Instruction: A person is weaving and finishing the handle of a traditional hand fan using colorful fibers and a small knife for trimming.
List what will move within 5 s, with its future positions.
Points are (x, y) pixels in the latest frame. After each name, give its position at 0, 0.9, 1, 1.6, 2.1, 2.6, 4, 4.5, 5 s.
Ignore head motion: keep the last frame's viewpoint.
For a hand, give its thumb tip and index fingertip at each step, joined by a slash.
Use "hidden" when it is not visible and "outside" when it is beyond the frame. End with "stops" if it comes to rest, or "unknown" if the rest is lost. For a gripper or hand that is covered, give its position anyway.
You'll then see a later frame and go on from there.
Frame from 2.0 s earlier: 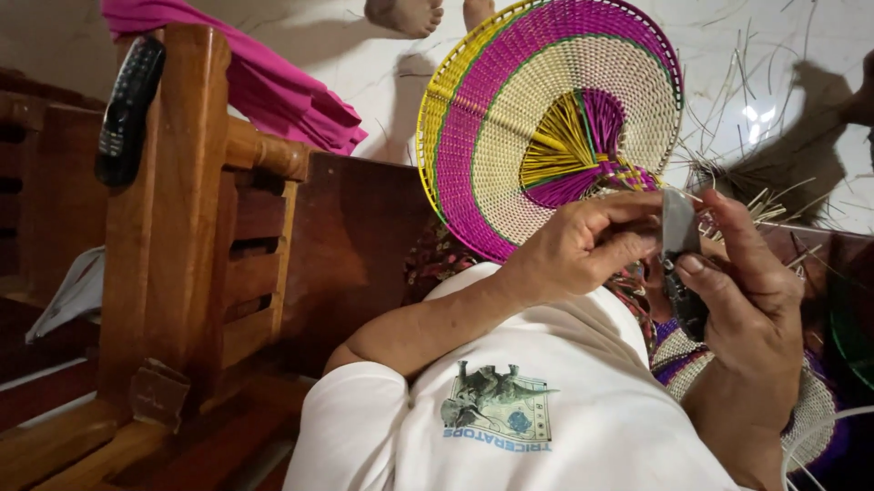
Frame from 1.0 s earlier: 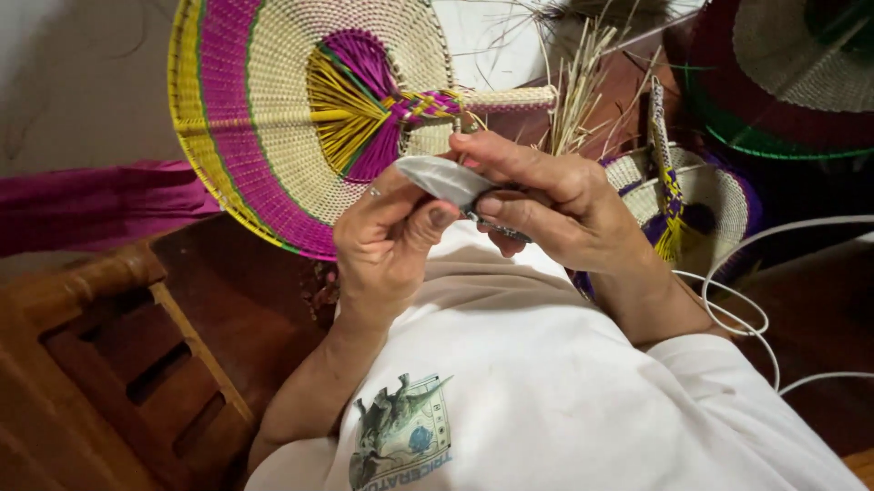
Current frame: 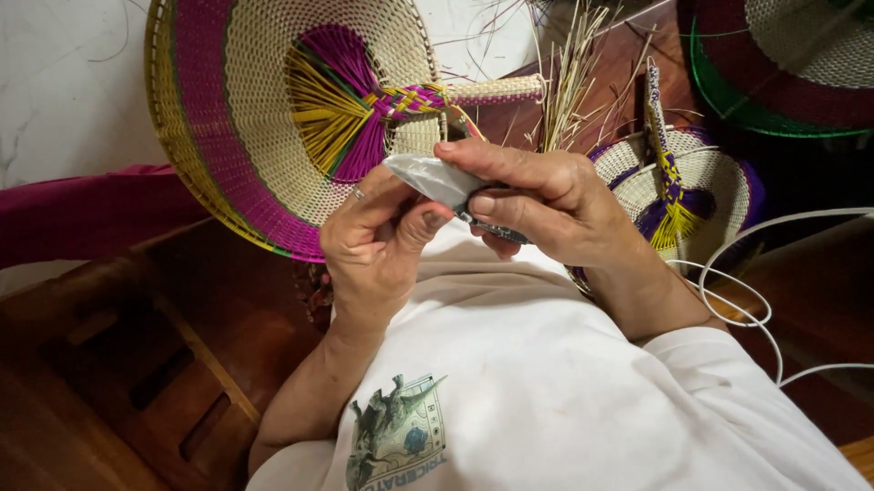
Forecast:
small knife with dark handle: (455, 192) (495, 174) (540, 119) (466, 197) (452, 197) (455, 188) (464, 206) stops
left hand: (442, 206)/(439, 181) (430, 195)/(426, 177) (412, 189)/(426, 165) (412, 188)/(415, 141) (430, 201)/(429, 163) (439, 197)/(435, 175) (426, 213)/(442, 169) (432, 201)/(428, 243) (437, 202)/(433, 235)
right hand: (476, 209)/(443, 151) (512, 189)/(499, 119) (542, 144)/(545, 52) (495, 208)/(458, 138) (476, 207)/(439, 146) (478, 204)/(446, 151) (476, 213)/(445, 126) (479, 216)/(442, 144) (480, 218)/(446, 159)

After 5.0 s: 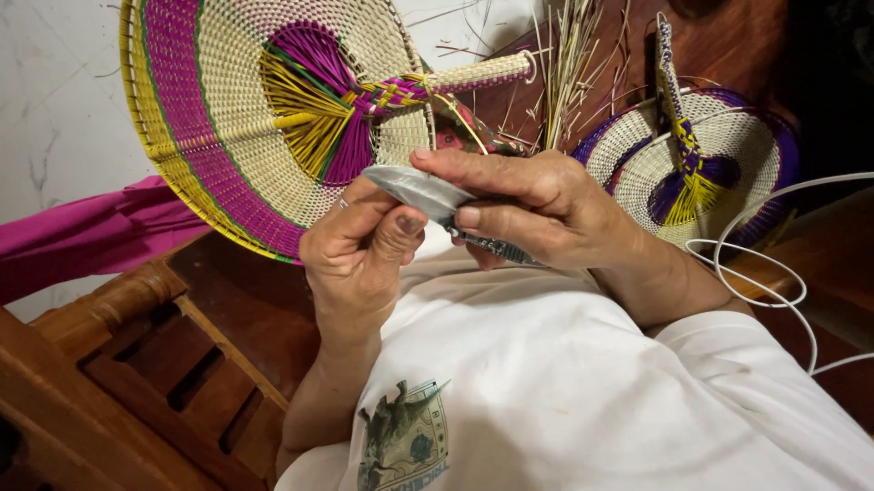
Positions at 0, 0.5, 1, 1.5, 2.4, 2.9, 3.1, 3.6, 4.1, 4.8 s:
small knife with dark handle: (441, 209) (493, 167) (455, 216) (454, 215) (483, 159) (516, 132) (530, 120) (569, 88) (628, 114) (597, 95)
thin pale wooden stick: (413, 177) (408, 185) (421, 184) hidden hidden hidden hidden (373, 191) (353, 235) (457, 211)
left hand: (412, 211)/(417, 241) (402, 205)/(413, 164) (418, 240)/(424, 207) (425, 220)/(428, 214) (407, 209)/(416, 185) (405, 200)/(405, 175) (403, 199)/(402, 173) (378, 208)/(377, 173) (319, 211)/(311, 201) (406, 205)/(395, 199)
right hand: (462, 222)/(422, 161) (506, 178)/(483, 65) (475, 228)/(426, 156) (474, 228)/(428, 165) (495, 180)/(467, 102) (491, 166)/(459, 133) (478, 167)/(447, 139) (537, 98)/(526, 34) outside/(623, 18) (540, 107)/(539, 99)

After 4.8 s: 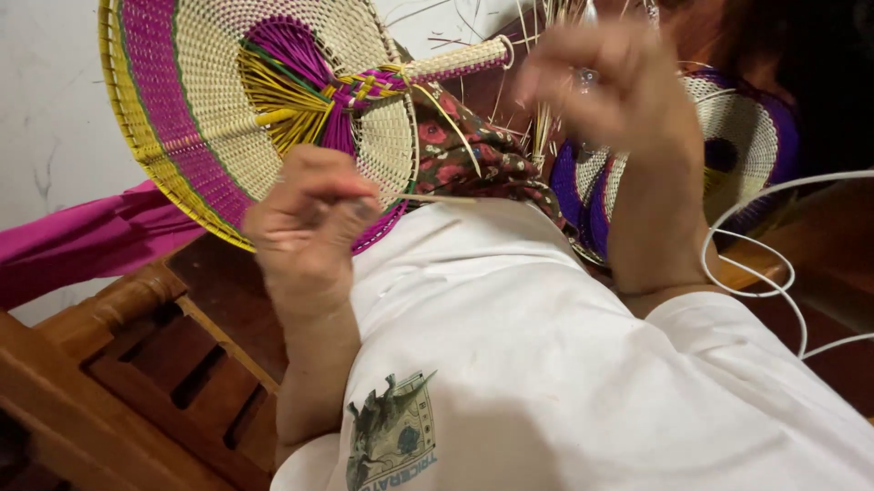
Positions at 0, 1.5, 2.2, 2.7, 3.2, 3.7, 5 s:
magenta, yellow and cream woven fan: (262, 117) (68, 219) (205, 338) (312, 442) (357, 372) (376, 349) (376, 351)
thin pale wooden stick: (430, 199) hidden (188, 185) (325, 154) (392, 139) (411, 147) hidden
left hand: (377, 194)/(367, 189) outside (9, 305)/outside (199, 221)/(231, 168) (312, 161)/(314, 114) (355, 144)/(356, 137) (362, 139)/(358, 117)
right hand: (516, 91)/(517, 83) (447, 116)/(417, 115) (163, 151)/(33, 130) (289, 189)/(288, 199) (389, 155)/(360, 137) (428, 153)/(415, 134) (432, 139)/(395, 125)

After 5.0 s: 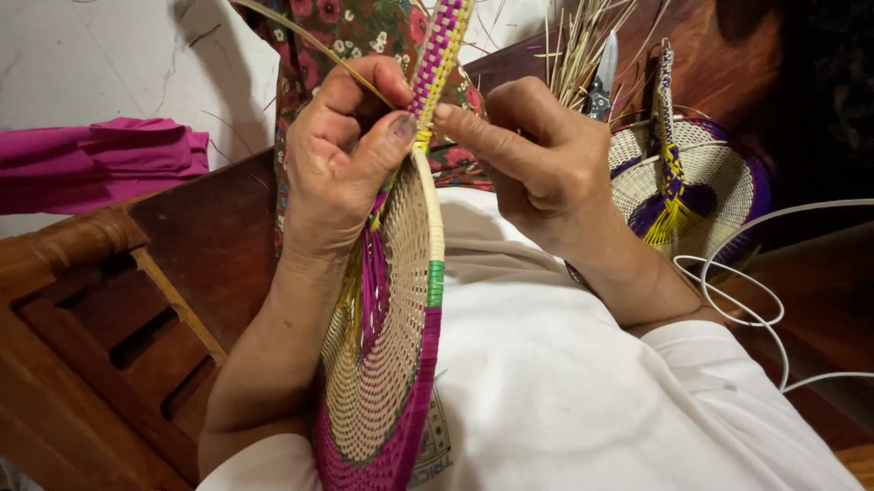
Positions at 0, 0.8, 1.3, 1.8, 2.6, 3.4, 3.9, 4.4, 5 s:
left hand: (411, 118)/(408, 96) (418, 125)/(417, 108) (414, 123)/(420, 105) (406, 126)/(416, 110) (417, 137)/(422, 116) (411, 132)/(427, 106) (413, 131)/(429, 106) (417, 123)/(432, 105) (410, 117)/(425, 95)
right hand: (474, 133)/(443, 112) (474, 137)/(449, 122) (487, 137)/(451, 120) (453, 161)/(448, 128) (467, 142)/(452, 128) (481, 131)/(453, 120) (485, 136)/(456, 120) (495, 132)/(454, 119) (470, 137)/(448, 119)

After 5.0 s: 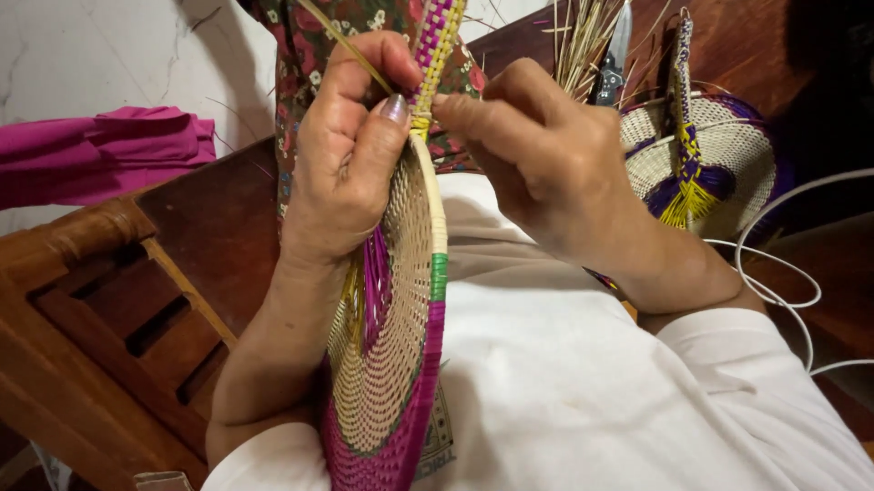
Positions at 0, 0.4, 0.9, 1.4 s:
right hand: (468, 123)/(443, 104) (457, 123)/(447, 110) (448, 131)/(450, 117) (449, 143)/(456, 123)

